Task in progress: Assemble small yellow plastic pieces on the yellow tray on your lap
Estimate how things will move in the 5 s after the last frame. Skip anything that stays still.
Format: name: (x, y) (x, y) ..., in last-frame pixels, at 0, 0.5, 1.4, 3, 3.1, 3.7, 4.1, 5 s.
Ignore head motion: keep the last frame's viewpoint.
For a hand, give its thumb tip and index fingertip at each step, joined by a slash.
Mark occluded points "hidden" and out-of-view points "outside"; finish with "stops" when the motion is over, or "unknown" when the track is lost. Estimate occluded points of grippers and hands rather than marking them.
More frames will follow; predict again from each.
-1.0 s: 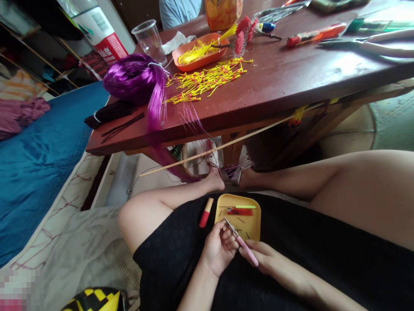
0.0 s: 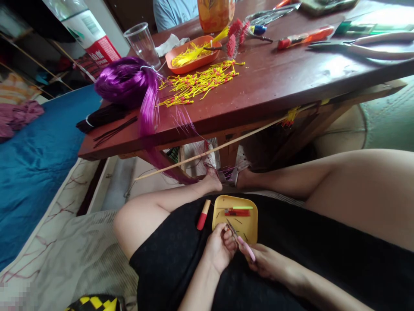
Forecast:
pink-handled scissors: (240, 240) (256, 220) hidden (223, 247) stops
red lighter: (237, 213) (237, 213) (237, 213) (237, 213) (237, 213) (238, 218) (239, 225) (239, 240)
small bunch of yellow stamens: (226, 226) (218, 226) (225, 234) (218, 230) (209, 223) (203, 232) (214, 230) (224, 236)
left hand: (228, 220)/(223, 231) (217, 225)/(216, 239) (226, 232)/(227, 235) (214, 223)/(213, 233) (207, 221)/(207, 231) (200, 226)/(198, 239) (214, 224)/(212, 238) (224, 231)/(222, 245)
right hand: (236, 241)/(248, 261) (263, 228)/(270, 230) (225, 244)/(232, 244) unknown

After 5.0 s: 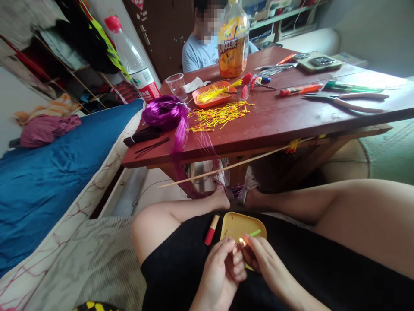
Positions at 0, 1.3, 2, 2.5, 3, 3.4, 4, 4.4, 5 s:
red lighter: (250, 250) (248, 250) (248, 250) (267, 228) (257, 228) (247, 228) (247, 228) (247, 228) hidden
small bunch of yellow stamens: (235, 244) (234, 242) (234, 242) (237, 250) (239, 244) (236, 235) (240, 241) stops
left hand: (236, 238)/(233, 254) (236, 236)/(232, 251) (236, 237)/(232, 252) (232, 241)/(233, 260) (224, 236)/(227, 246) (223, 238)/(228, 250) (228, 232)/(238, 244) (240, 242)/(240, 252) (242, 241)/(240, 250)
right hand: (241, 232)/(247, 253) (244, 231)/(245, 252) (244, 230)/(247, 250) (265, 222)/(258, 230) (249, 236)/(240, 232) (240, 238)/(238, 248) (237, 238)/(242, 248) (238, 239)/(241, 250) (240, 236)/(242, 247)

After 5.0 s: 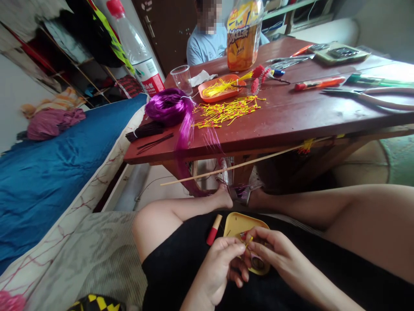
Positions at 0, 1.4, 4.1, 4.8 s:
small bunch of yellow stamens: (248, 243) (244, 241) (190, 181) hidden
left hand: (247, 244)/(245, 253) (240, 239)/(244, 249) (197, 179)/(196, 181) (228, 175)/(225, 178)
right hand: (246, 240)/(248, 251) (241, 238)/(243, 245) (254, 210)/(253, 210) (231, 184)/(220, 176)

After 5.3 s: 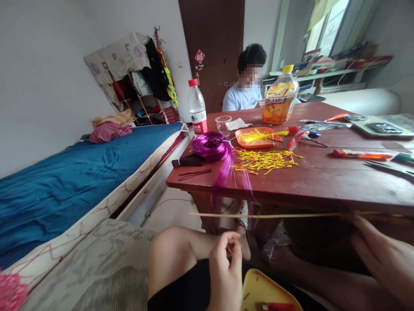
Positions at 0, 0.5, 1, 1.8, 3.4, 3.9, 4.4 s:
left hand: (238, 241)/(241, 238) (219, 204)/(223, 207) (213, 206)/(214, 202) (219, 213)/(223, 209) (249, 251)/(245, 263) (235, 249)/(232, 265) (277, 298)/(269, 281)
right hand: (350, 238)/(342, 214) (330, 232)/(317, 214) (244, 205)/(244, 201) (248, 207)/(243, 202) (266, 213)/(258, 213) (404, 226)/(352, 211) (273, 289)/(265, 298)

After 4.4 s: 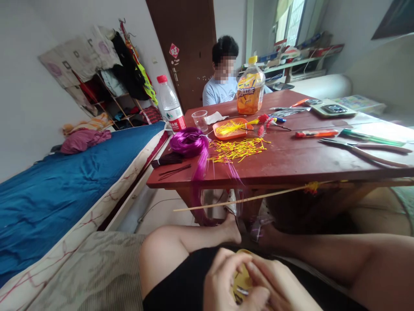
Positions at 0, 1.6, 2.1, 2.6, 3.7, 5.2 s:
thin dark wire: hidden (171, 175) (181, 170) (238, 275) (243, 289) (245, 288)
left hand: (252, 274)/(246, 262) (194, 191)/(198, 192) (182, 170)/(184, 174) (244, 281)/(237, 276) (242, 282)/(244, 296) (248, 285)/(249, 310)

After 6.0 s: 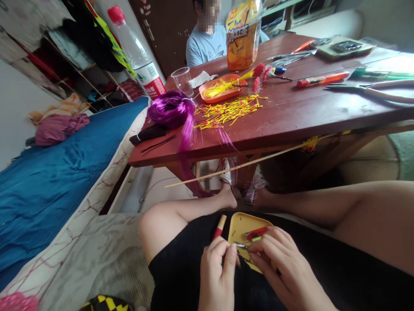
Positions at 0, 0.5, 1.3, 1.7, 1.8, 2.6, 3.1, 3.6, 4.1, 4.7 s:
red lighter: (257, 233) (257, 233) (257, 233) (257, 233) (257, 233) (257, 233) (258, 241) (259, 248) stops
thin dark wire: (235, 249) (239, 248) (243, 252) (243, 253) (243, 253) (225, 248) (227, 251) (229, 258) stops
left hand: (234, 243)/(237, 269) (237, 247)/(240, 244) (239, 252)/(242, 260) (240, 254)/(243, 263) (239, 254)/(243, 263) (217, 235)/(227, 259) (220, 238)/(229, 266) (219, 238)/(226, 274) (227, 242)/(233, 280) (226, 242)/(233, 279)
right hand: (251, 251)/(248, 258) (251, 252)/(249, 256) (254, 256)/(253, 259) (253, 259)/(251, 263) (253, 258)/(250, 262) (267, 229)/(265, 237) (255, 245)/(249, 239) (254, 235)/(253, 252) (250, 229)/(260, 258) (251, 228)/(258, 257)

